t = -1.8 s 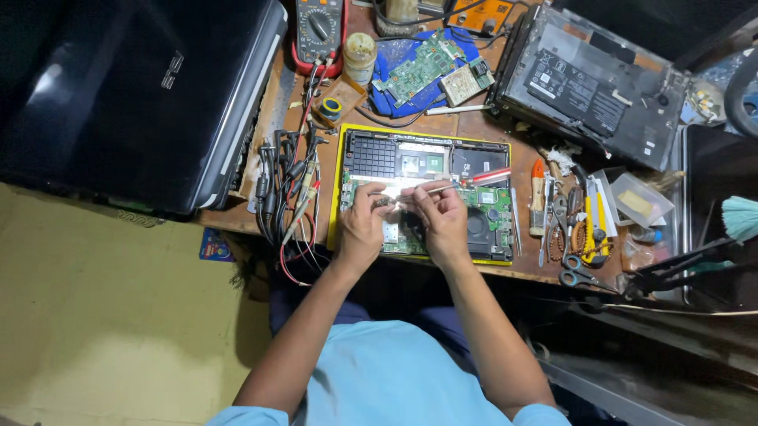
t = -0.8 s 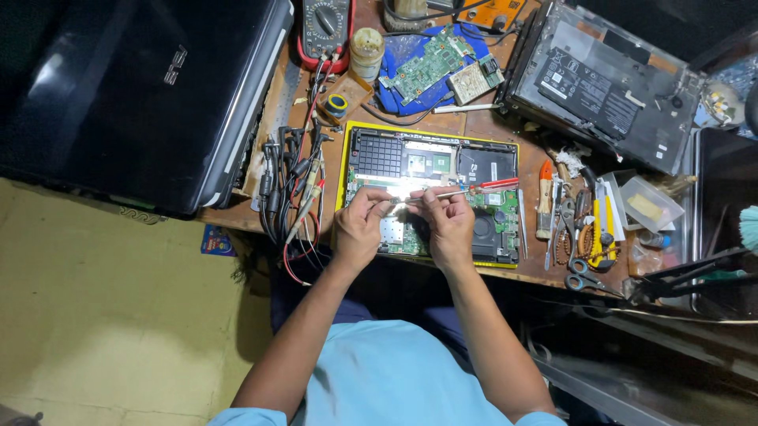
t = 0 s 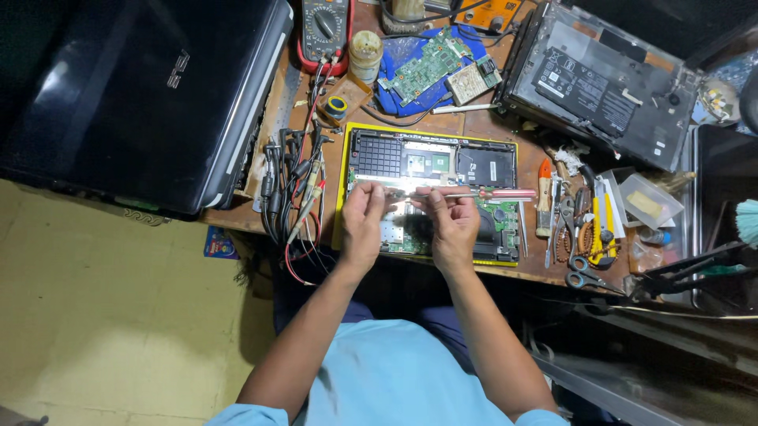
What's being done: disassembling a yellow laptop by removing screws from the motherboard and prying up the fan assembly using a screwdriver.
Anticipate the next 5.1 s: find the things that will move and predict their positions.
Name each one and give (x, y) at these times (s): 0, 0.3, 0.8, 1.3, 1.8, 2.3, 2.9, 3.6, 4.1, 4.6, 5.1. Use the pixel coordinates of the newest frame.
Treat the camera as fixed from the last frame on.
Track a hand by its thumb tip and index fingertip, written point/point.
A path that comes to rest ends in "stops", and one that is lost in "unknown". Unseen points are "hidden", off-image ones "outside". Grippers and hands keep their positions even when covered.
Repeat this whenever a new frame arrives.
red-handled screwdriver: (474, 195) (481, 198) (479, 202) (471, 195) (457, 184) (498, 200) (405, 139) (354, 131) (346, 129) (338, 122) (353, 129)
left hand: (379, 190)/(387, 187) (375, 185)/(382, 189) (376, 195)/(375, 198) (330, 194)/(334, 178) (337, 195)/(338, 179) (336, 196)/(339, 178) (350, 196)/(336, 169) (355, 165)/(348, 156) (348, 169)/(360, 159) (335, 158)/(352, 152) (350, 149)/(362, 152)
right hand: (435, 190)/(436, 190) (440, 191)/(442, 191) (428, 196)/(431, 195) (436, 189)/(435, 191) (418, 180)/(420, 181) (468, 192)/(469, 193) (369, 152)/(368, 151) (360, 155)/(365, 163) (330, 130)/(340, 131) (333, 130)/(325, 75) (335, 127)/(342, 110)

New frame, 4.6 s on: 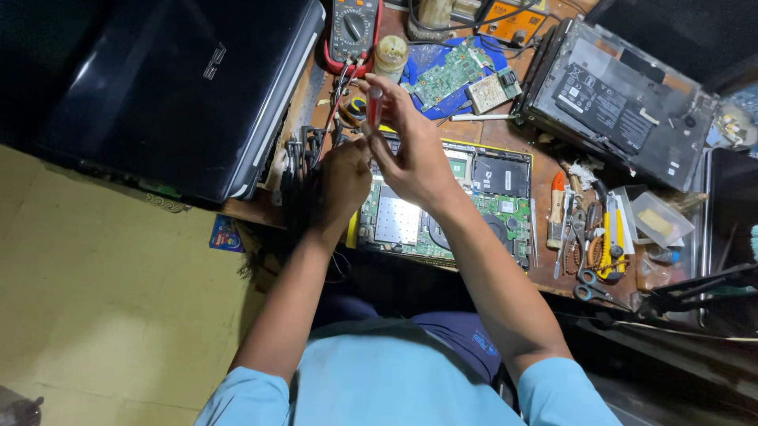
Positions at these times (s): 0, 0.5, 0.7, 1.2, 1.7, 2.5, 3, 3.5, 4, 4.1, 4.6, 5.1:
red-handled screwdriver: (373, 123) (385, 130) (380, 126) (376, 120) (381, 122) (441, 175) (494, 181) (531, 192) (565, 218) (569, 223) (542, 234) (540, 234)
left hand: (357, 159)/(374, 153) (375, 150)/(387, 154) (372, 152)/(384, 156) (367, 144)/(375, 146) (369, 156)/(380, 156) (420, 212)/(429, 206) (400, 246)/(393, 193) (399, 249)/(393, 194) (415, 238)/(420, 202) (428, 238)/(437, 209) (479, 241)/(480, 227) (475, 231)/(472, 224)
right hand: (366, 131)/(366, 77) (368, 128)/(376, 112) (374, 132)/(372, 107) (365, 127)/(365, 97) (367, 124)/(388, 123) (454, 205)/(442, 198) (479, 212)/(473, 212) (514, 215)/(504, 213) (554, 226)/(539, 222) (552, 229)/(538, 225) (510, 228)/(511, 230) (509, 226)/(508, 231)

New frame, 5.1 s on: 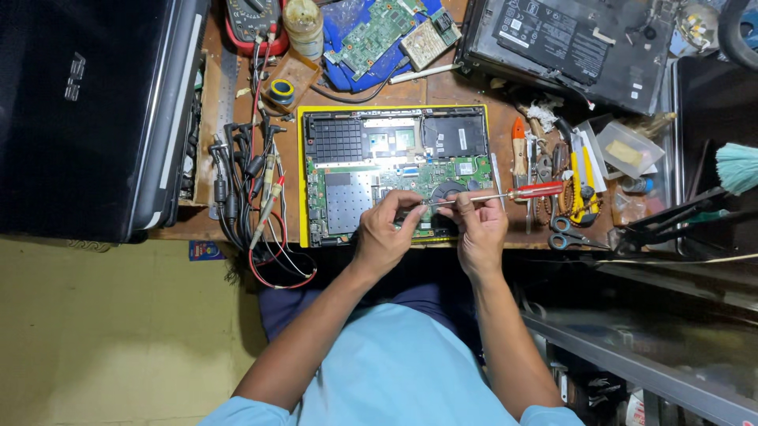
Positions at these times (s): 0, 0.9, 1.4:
red-handled screwdriver: (497, 195) (522, 219) (536, 222)
left hand: (424, 208)/(420, 201) (411, 189)/(420, 196) (423, 195)/(429, 202)
right hand: (464, 193)/(464, 197) (484, 202)/(486, 206) (490, 205)/(493, 211)

